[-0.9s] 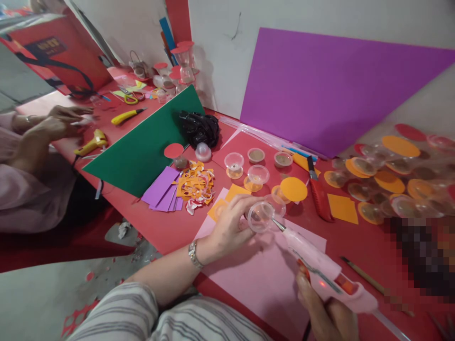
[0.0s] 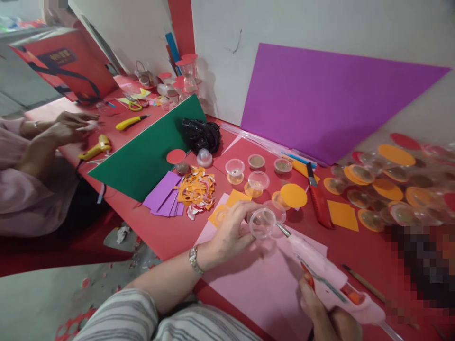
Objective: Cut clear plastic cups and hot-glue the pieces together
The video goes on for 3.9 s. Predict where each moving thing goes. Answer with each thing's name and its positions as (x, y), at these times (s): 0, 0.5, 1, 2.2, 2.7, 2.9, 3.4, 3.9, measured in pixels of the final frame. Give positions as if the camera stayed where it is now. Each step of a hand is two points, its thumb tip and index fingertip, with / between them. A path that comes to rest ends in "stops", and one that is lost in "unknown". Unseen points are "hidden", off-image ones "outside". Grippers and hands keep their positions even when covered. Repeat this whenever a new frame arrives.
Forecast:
pink hot glue gun: (329, 278) (330, 278) (331, 279) (331, 278) (325, 275) (326, 277) (322, 274) (320, 276)
left hand: (267, 233)/(265, 214) (267, 233)/(266, 212) (267, 235)/(269, 215) (268, 236)/(270, 211) (264, 228)/(266, 207) (263, 228)/(265, 209) (258, 224)/(261, 206) (257, 223)/(261, 207)

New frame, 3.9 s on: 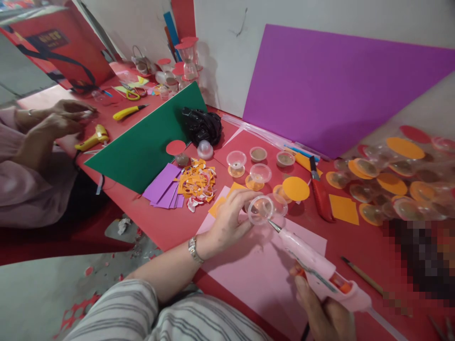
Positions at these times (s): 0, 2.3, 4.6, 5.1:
clear plastic cup piece: (260, 210) (266, 217) (265, 215) (269, 220)
pink hot glue gun: (319, 267) hidden hidden (332, 267)
left hand: (258, 216)/(263, 199) (266, 223)/(270, 200) (266, 225)/(268, 201) (270, 229)/(272, 208)

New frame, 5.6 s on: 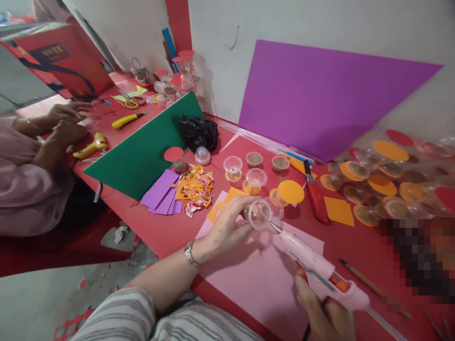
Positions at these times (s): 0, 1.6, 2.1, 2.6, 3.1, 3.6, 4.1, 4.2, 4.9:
clear plastic cup piece: (259, 214) (261, 216) (263, 218) (264, 220) (260, 214) (262, 217) (263, 218) (263, 218) (265, 223)
pink hot glue gun: hidden (320, 266) (323, 268) (324, 267) (322, 266) (322, 267) (323, 266) (323, 266) (346, 301)
left hand: (261, 223)/(262, 204) (264, 227)/(264, 205) (261, 227)/(264, 206) (264, 229)/(267, 205) (263, 225)/(263, 202) (263, 227)/(264, 205) (263, 228)/(263, 206) (263, 227)/(263, 206) (266, 239)/(268, 212)

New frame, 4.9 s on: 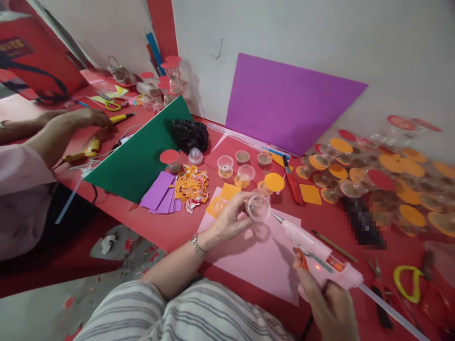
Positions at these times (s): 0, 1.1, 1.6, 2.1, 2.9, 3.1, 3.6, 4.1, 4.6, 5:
clear plastic cup piece: (258, 207) (257, 229) (255, 224) (256, 226) (254, 223) stops
pink hot glue gun: (317, 254) (316, 267) (311, 265) (311, 268) (308, 267) (307, 266) (306, 260) stops
left hand: (260, 219)/(260, 199) (260, 241)/(259, 216) (257, 235)/(258, 211) (257, 237)/(254, 215) (252, 233)/(254, 210) stops
right hand: (297, 268)/(288, 257) (300, 281)/(290, 276) (299, 287)/(290, 281) (295, 285)/(290, 289) (294, 281)/(285, 285) (296, 286)/(284, 285) (293, 275)/(286, 279) (293, 276)/(285, 276) (293, 280)/(286, 279) (292, 275)/(288, 280)

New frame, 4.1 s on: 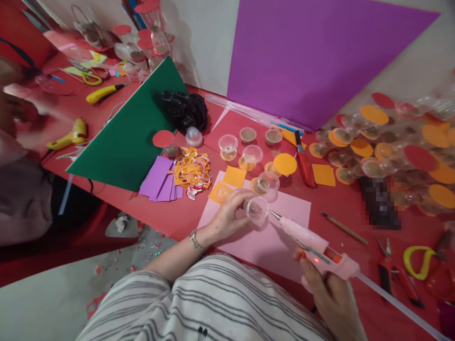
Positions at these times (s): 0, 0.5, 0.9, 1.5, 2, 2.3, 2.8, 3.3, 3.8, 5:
right hand: (301, 264)/(291, 260) (301, 267)/(292, 262) (301, 264)/(294, 263) (299, 261)/(296, 273) (299, 261)/(297, 269) (301, 261)/(297, 270) (303, 261)/(297, 279) (312, 265)/(296, 259) (305, 266)/(296, 262) (305, 264)/(298, 262)

